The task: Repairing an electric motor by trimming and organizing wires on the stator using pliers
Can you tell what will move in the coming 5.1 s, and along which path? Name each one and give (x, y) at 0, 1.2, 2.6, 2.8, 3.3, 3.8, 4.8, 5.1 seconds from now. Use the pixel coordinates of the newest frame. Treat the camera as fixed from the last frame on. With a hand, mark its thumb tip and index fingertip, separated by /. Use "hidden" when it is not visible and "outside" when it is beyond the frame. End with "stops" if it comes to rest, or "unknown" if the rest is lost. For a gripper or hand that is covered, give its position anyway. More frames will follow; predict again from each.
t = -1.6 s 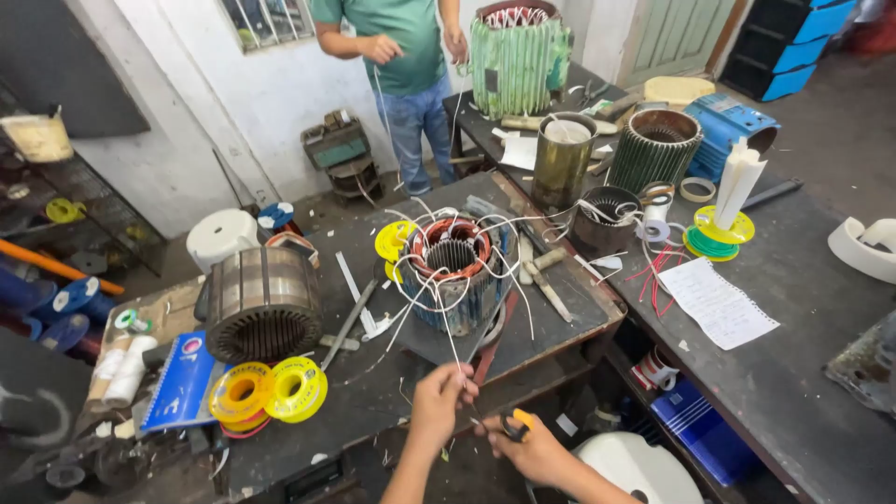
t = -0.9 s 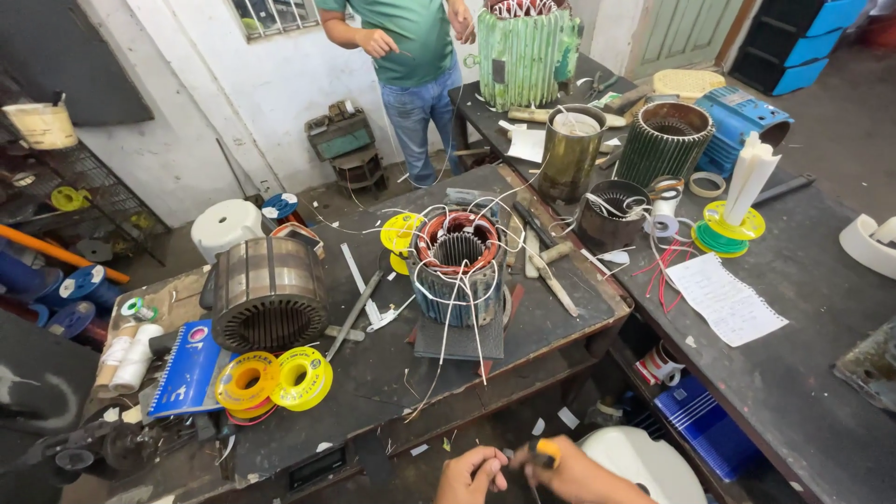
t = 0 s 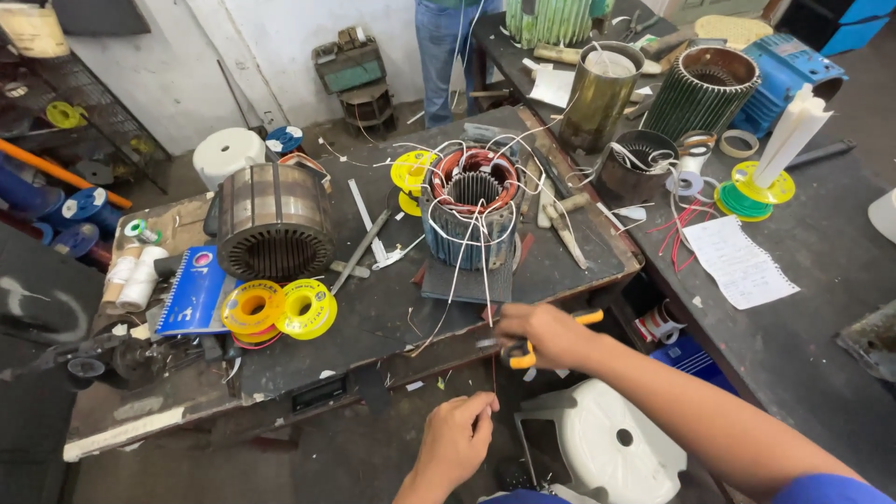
orange and black handled scissors: (529, 346) (514, 361) (610, 346) (563, 343) (551, 354) (543, 363) (483, 397) (494, 360)
white-sleeved stator lead wire: (487, 287) (483, 300) (475, 297) (475, 291) (480, 293) (479, 297) (476, 308) (478, 308)
left hand: (483, 411)/(495, 413) (474, 426)/(482, 420) (454, 416)/(460, 408) (452, 404)/(461, 397) (463, 407)/(466, 410) (447, 420)/(460, 410) (460, 426)/(455, 428) (468, 420)/(470, 416)
right hand: (503, 344)/(504, 344) (508, 360)/(506, 356) (584, 346)/(604, 364) (569, 361)/(544, 341) (579, 379)/(538, 351) (579, 374)/(539, 364) (504, 406)/(489, 380) (510, 373)/(501, 352)

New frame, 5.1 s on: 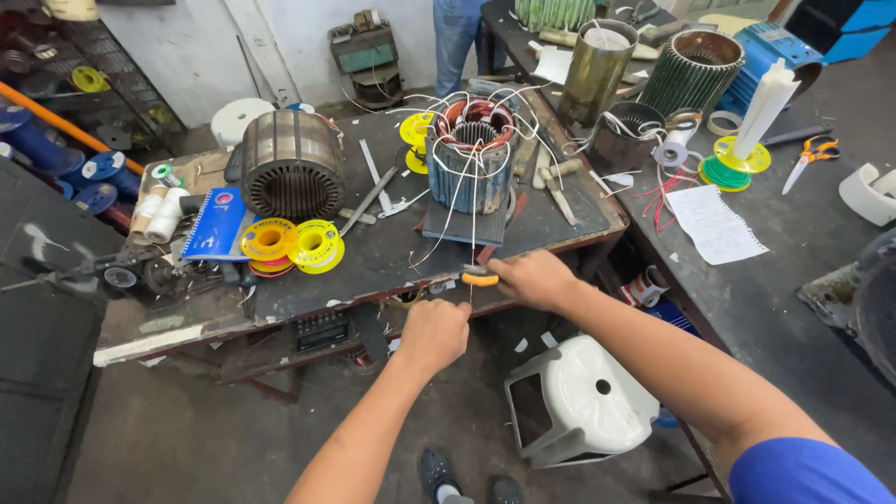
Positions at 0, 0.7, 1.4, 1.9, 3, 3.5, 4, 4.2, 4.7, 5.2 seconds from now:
orange and black handled scissors: (484, 276) (482, 267) (475, 293) (464, 265) (503, 230) (495, 226) (536, 278) (530, 283) (504, 301) (494, 296)
left hand: (459, 317)/(460, 317) (458, 323)/(463, 315) (450, 327)/(449, 323) (446, 331)/(451, 343) (449, 319)/(467, 320) (450, 302)/(448, 301) (478, 305)/(481, 306) (476, 319)/(482, 316) (472, 329)/(470, 337) (471, 332)/(471, 341)
right hand: (498, 287)/(491, 269) (494, 278)/(487, 261) (491, 307)/(479, 285) (483, 280)/(490, 276) (488, 237)/(476, 201) (472, 234)/(461, 203) (525, 281)/(542, 273) (540, 286)/(540, 278) (518, 300)/(512, 292) (508, 299)/(500, 286)

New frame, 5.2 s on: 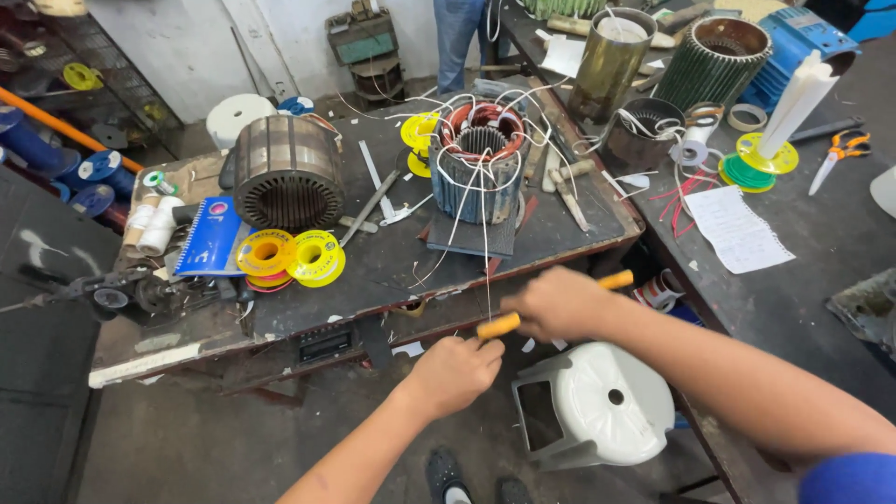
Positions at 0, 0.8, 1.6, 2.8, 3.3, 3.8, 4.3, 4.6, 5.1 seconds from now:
orange and black handled scissors: (504, 322) (484, 292) (494, 291) (485, 342) (484, 295) (493, 252) (478, 248) (487, 249) (528, 331)
white-sleeved stator lead wire: (487, 245) (486, 241) (477, 243) (478, 249) (477, 249) (484, 240) (478, 218) (478, 218) (480, 248)
left hand: (481, 363)/(480, 372) (485, 377)/(490, 384) (465, 373)/(471, 378) (473, 374)/(467, 377) (468, 374)/(470, 367) (479, 378)/(475, 380) (394, 286)/(391, 281) (424, 251)/(424, 236) (484, 347)/(485, 337)
right hand: (520, 327)/(511, 310) (513, 291)/(507, 283) (505, 301)/(499, 285) (493, 352)/(501, 344) (496, 305)/(485, 291) (493, 277)/(475, 240) (483, 270)/(490, 271) (473, 263)/(469, 263) (522, 338)/(519, 328)

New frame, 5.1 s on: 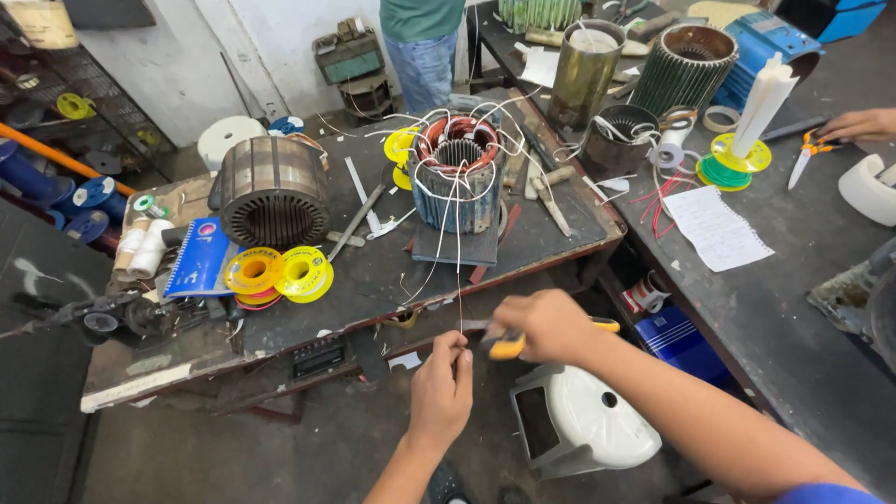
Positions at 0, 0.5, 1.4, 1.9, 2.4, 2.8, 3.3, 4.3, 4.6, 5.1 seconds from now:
orange and black handled scissors: (508, 336) (487, 341) (481, 329) (475, 317) (466, 325) (495, 301) (517, 307) (464, 299) (466, 301) (517, 351)
white-sleeved stator lead wire: (459, 258) (454, 254) (455, 255) (450, 257) (450, 254) (417, 223) (447, 245) stops
left hand: (464, 354)/(465, 344) (451, 351)/(447, 361) (454, 348)/(445, 362) (445, 352)/(437, 365) (444, 349)/(435, 364) (327, 311)/(327, 278) (430, 314)/(419, 304) (434, 358)/(423, 368) (436, 358)/(423, 368) (435, 388)/(436, 380)
right hand: (503, 344)/(499, 334) (481, 335)/(493, 327) (499, 329)/(482, 320) (480, 322)/(473, 311) (473, 336)/(472, 324) (481, 310)/(515, 320) (494, 301)/(504, 310) (483, 298)/(481, 287) (484, 305)/(483, 298) (499, 360)/(526, 363)

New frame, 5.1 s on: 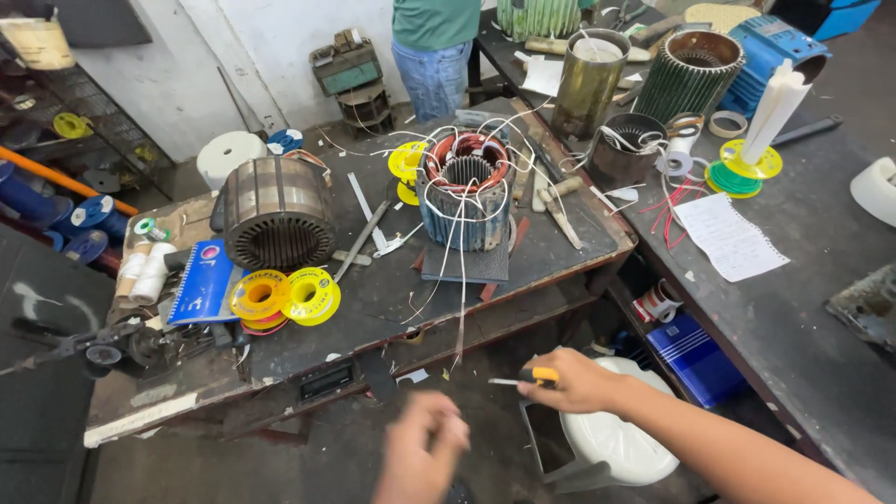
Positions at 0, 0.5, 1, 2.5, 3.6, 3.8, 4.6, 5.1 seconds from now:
orange and black handled scissors: (536, 378) (478, 325) (465, 318) (443, 368) (529, 335) (496, 333) (493, 349) (505, 314)
left hand: (455, 423)/(455, 414) (418, 349)/(427, 351) (428, 361)/(433, 367) (424, 374)/(425, 360) (461, 332)/(471, 324) (481, 358)/(495, 361) (471, 401)/(488, 408) (478, 402)/(493, 407)
right hand: (518, 388)/(547, 390) (473, 327)/(470, 319) (475, 324)/(467, 312) (455, 377)/(455, 368) (517, 337)/(503, 322) (505, 332)/(478, 318) (495, 358)/(477, 347) (481, 313)/(478, 310)

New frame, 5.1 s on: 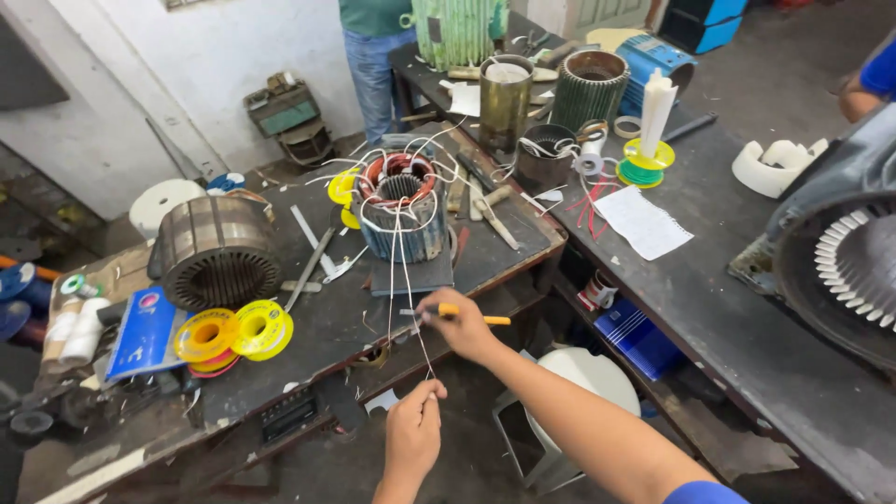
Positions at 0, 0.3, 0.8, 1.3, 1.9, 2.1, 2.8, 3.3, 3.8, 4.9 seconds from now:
orange and black handled scissors: (445, 311) (457, 352) (441, 351) (426, 318) (477, 326) (492, 343) (490, 320) (441, 330) (451, 363) (477, 335)
white-sleeved stator lead wire: (391, 288) (391, 288) (391, 288) (391, 288) (391, 288) (391, 288) (407, 296) (401, 289) (401, 289) (367, 281)
left hand: (430, 398)/(445, 400) (423, 402)/(439, 399) (412, 405)/(415, 406) (417, 403)/(419, 410) (407, 394)/(423, 393) (395, 373)/(443, 371) (415, 370)/(423, 361) (411, 394)/(420, 383) (409, 395)/(415, 390) (311, 395)/(339, 389)
right hand: (422, 314)/(420, 311) (427, 368)/(424, 366) (450, 352)/(426, 355) (439, 326)/(423, 320) (464, 340)/(461, 340) (479, 361)/(478, 358) (472, 326)/(469, 324) (446, 328)/(419, 324) (464, 352)/(428, 356) (465, 347)/(462, 346)

